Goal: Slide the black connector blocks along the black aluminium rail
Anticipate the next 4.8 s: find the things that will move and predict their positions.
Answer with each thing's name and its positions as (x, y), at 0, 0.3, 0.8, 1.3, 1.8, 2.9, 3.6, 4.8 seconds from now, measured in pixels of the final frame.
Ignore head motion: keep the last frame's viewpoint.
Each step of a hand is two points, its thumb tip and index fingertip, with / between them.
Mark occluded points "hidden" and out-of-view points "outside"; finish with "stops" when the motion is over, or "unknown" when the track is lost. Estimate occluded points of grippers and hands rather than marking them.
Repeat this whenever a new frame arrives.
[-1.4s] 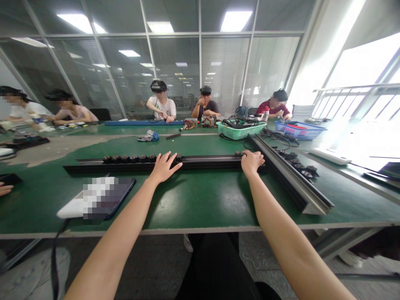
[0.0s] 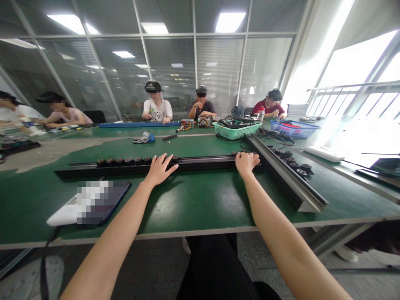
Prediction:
black connector block: hidden hidden hidden hidden hidden (179, 162) (166, 160) (169, 161)
right hand: (240, 154)/(240, 158) (241, 154)/(240, 158) (245, 154)/(246, 156) (244, 155)/(250, 156) (242, 153)/(245, 152) (180, 173)/(179, 162) (171, 168)/(167, 158) (172, 166)/(170, 158)

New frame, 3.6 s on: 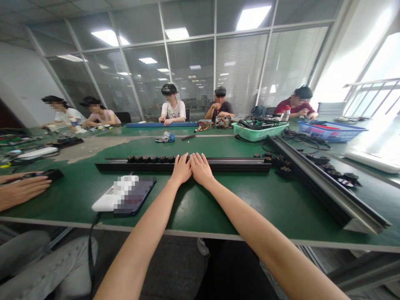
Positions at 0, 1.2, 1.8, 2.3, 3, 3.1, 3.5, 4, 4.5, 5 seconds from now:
black connector block: (189, 158) (192, 159) (193, 159) (194, 160) (196, 160) stops
right hand: (194, 166)/(190, 156) (195, 165)/(192, 157) (197, 165)/(194, 156) (197, 166)/(195, 156) (198, 165)/(197, 157) (198, 164)/(197, 157) (199, 164)/(198, 157) (200, 163)/(199, 157) (201, 163)/(200, 158) (203, 163)/(203, 156)

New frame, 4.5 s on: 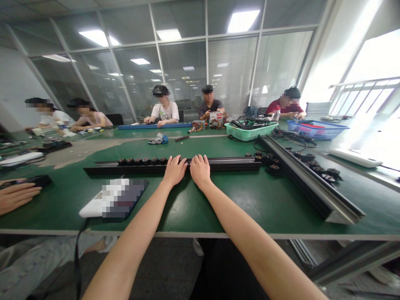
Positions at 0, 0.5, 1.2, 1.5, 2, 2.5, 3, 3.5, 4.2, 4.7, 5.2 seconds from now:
right hand: (193, 164)/(192, 159) (195, 164)/(195, 157) (197, 166)/(196, 158) (196, 165)/(197, 158) (195, 165)/(197, 158) (199, 164)/(200, 158) (200, 163)/(200, 159) (201, 162)/(202, 159) stops

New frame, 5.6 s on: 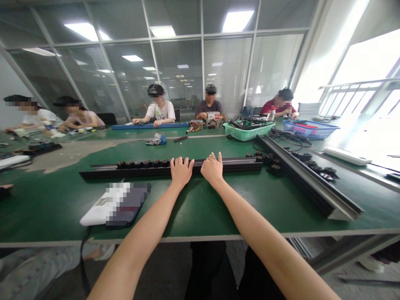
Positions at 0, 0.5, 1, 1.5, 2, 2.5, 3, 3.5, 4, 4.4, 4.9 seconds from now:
right hand: (206, 163)/(207, 160) (207, 164)/(207, 159) (207, 164)/(207, 160) (207, 164)/(208, 160) (207, 164)/(208, 160) (207, 164)/(208, 160) (207, 163)/(208, 162) (209, 162)/(211, 163) (214, 160)/(212, 158) stops

